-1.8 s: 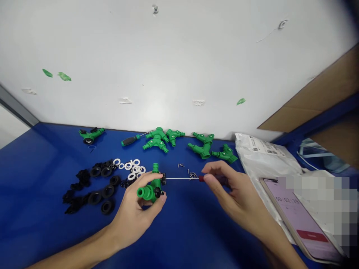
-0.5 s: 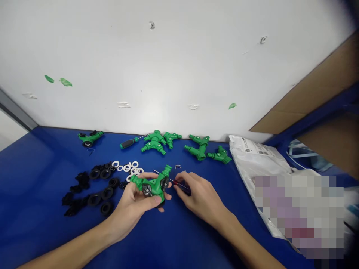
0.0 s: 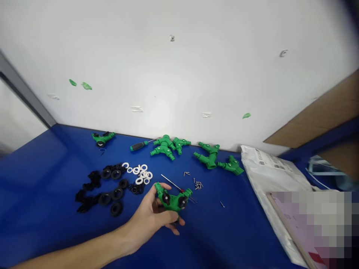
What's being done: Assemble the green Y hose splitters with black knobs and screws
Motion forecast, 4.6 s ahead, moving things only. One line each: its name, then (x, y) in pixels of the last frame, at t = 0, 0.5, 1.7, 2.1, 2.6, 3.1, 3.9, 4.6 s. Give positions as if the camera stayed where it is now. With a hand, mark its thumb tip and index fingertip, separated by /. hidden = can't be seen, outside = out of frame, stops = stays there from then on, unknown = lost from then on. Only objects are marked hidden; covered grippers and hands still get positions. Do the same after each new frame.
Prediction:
green Y hose splitter with black knobs: (174, 203) hidden (175, 208) (179, 218) (180, 227) (181, 230) (182, 240) (185, 254)
small black O-ring: hidden hidden (158, 170) (170, 185) (172, 194) (175, 195) (176, 202) (178, 209)
left hand: (181, 215)/(169, 189) (178, 206)/(179, 199) (182, 225)/(174, 197) (184, 229)/(180, 204) (188, 228)/(186, 213) (189, 231)/(188, 213) (190, 243)/(188, 227) (189, 256)/(192, 234)

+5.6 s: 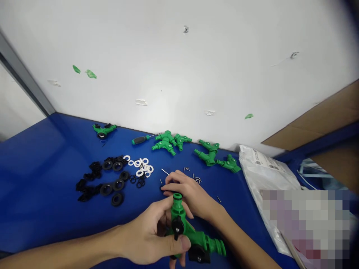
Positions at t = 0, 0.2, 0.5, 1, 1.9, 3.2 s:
green Y hose splitter with black knobs: (185, 234) (183, 228) (181, 217) (170, 191) (171, 192) (171, 199)
small black O-ring: (177, 198) (174, 193) (170, 184) (158, 175) (160, 169) (168, 172)
small black O-ring: (163, 188) (167, 187) (175, 185) (189, 182) (193, 186) (200, 197)
left hand: (191, 238)/(190, 220) (189, 229)/(186, 215) (187, 216)/(184, 206) (177, 191)/(171, 184) (177, 188)/(173, 184) (175, 186)/(180, 188)
right hand: (166, 190)/(161, 192) (168, 190)/(165, 194) (168, 191)/(167, 193) (190, 179)/(191, 187) (193, 188)/(189, 182) (199, 202)/(192, 187)

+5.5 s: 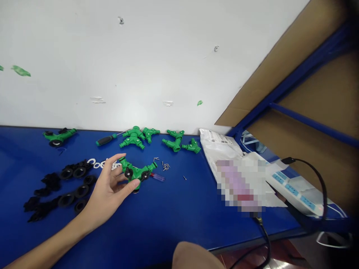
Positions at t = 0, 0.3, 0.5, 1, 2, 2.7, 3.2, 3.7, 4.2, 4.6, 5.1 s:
green Y hose splitter with black knobs: (136, 173) (135, 170) (135, 170) (97, 146) (52, 142) (49, 146) stops
green Y hose splitter body: (133, 139) (133, 139) (133, 139) (133, 139) (133, 139) (133, 139) (133, 139) (126, 137) (128, 220) (128, 223) (128, 214)
left hand: (139, 178)/(128, 156) (137, 178)/(125, 154) (137, 177)/(125, 154) (102, 151)/(80, 129) (52, 142)/(28, 128) (66, 173)/(67, 175) (71, 174)/(68, 174) (84, 163)/(85, 138) (133, 211)/(137, 206) (131, 246)/(144, 216) (131, 219)/(133, 204)

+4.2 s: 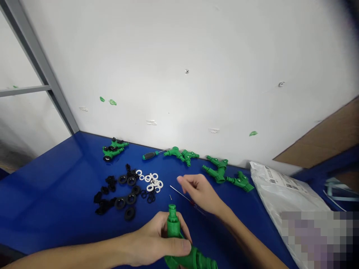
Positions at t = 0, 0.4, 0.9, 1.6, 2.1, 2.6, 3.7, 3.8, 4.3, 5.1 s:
green Y hose splitter body: (182, 250) (181, 254) (182, 244) (174, 217) (172, 204) (172, 210) (169, 225) (170, 226) (169, 231) (166, 213)
black threaded adapter ring: (136, 191) (136, 191) (137, 193) (193, 179) (193, 200) (189, 209) (187, 223) hidden hidden hidden
white washer: hidden hidden hidden hidden hidden hidden hidden hidden (150, 187) (180, 214)
left hand: (191, 243)/(185, 237) outside/(191, 254) (187, 251)/(181, 233) (186, 218)/(175, 214) (184, 197)/(175, 188) (180, 199)/(178, 195) (173, 207)/(183, 201) (173, 210)/(185, 204) (169, 218)/(186, 213) (171, 199)/(173, 195)
right hand: (177, 176)/(187, 194) (142, 194)/(131, 190) (138, 197)/(130, 190) (195, 178)/(194, 177) (197, 204)/(194, 204) (190, 220)/(189, 201) (179, 229)/(171, 214) (179, 216)/(174, 205) (147, 191)/(148, 191) (181, 210)/(181, 209)

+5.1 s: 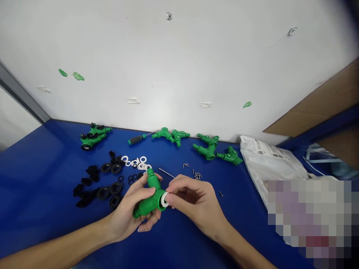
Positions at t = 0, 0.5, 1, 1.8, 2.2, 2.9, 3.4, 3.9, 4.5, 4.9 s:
green Y hose splitter body: (152, 198) (154, 202) (155, 207) (142, 180) (153, 193) (154, 193) (152, 193) (152, 193) (153, 199) (153, 197)
black threaded adapter ring: hidden hidden hidden (172, 196) (170, 194) (169, 194) (167, 191) (168, 191) (168, 198) (169, 195)
white washer: (164, 200) (162, 202) (165, 211) (151, 178) hidden hidden hidden hidden hidden hidden
left hand: (156, 184)/(160, 178) (157, 187)/(167, 190) (162, 193)/(164, 197) (146, 168)/(150, 170) (159, 179)/(160, 178) (159, 180)/(159, 183) (159, 180)/(158, 183) (158, 181)/(158, 184) (160, 184)/(161, 194) (159, 183)/(160, 187)
right hand: (165, 196)/(166, 194) (164, 202)/(163, 196) (159, 215)/(165, 201) (168, 203)/(156, 193) (165, 206)/(164, 188) (164, 213)/(165, 175) (164, 202)/(168, 190) (162, 200)/(168, 190) (165, 211)/(164, 200) (163, 209)/(164, 188)

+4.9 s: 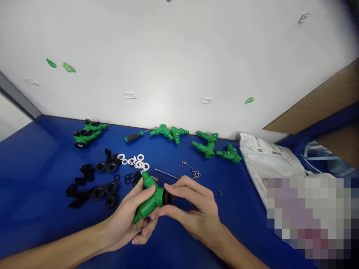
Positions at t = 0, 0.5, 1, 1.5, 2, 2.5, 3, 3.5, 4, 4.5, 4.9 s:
green Y hose splitter body: (150, 197) (150, 198) (148, 195) (149, 197) (151, 197) (149, 197) (150, 196) (150, 199) (152, 215) (150, 211) (147, 203)
black threaded adapter ring: (167, 197) (167, 197) (165, 195) (164, 197) (165, 199) (164, 198) (164, 198) (165, 204) (166, 219) (166, 215) (162, 204)
white washer: hidden hidden hidden hidden hidden hidden (145, 167) (145, 167) (145, 167) (146, 164) (161, 172)
left hand: (157, 183)/(158, 186) (156, 182)/(161, 184) (155, 180)/(157, 185) (158, 182)/(158, 188) (162, 186)/(157, 180) (162, 187)/(157, 180) (163, 189)/(156, 180) (164, 192)/(156, 186) (161, 198)/(163, 194) (160, 196)/(160, 195) (157, 187)/(158, 187)
right hand: (160, 211)/(161, 189) (172, 188)/(173, 203) (166, 206)/(161, 187) (166, 208)/(160, 193) (160, 211)/(164, 192) (159, 211)/(165, 194) (160, 207)/(166, 200) (161, 206)/(168, 215) (167, 171)/(167, 175) (148, 168)/(147, 166) (161, 172)/(165, 171)

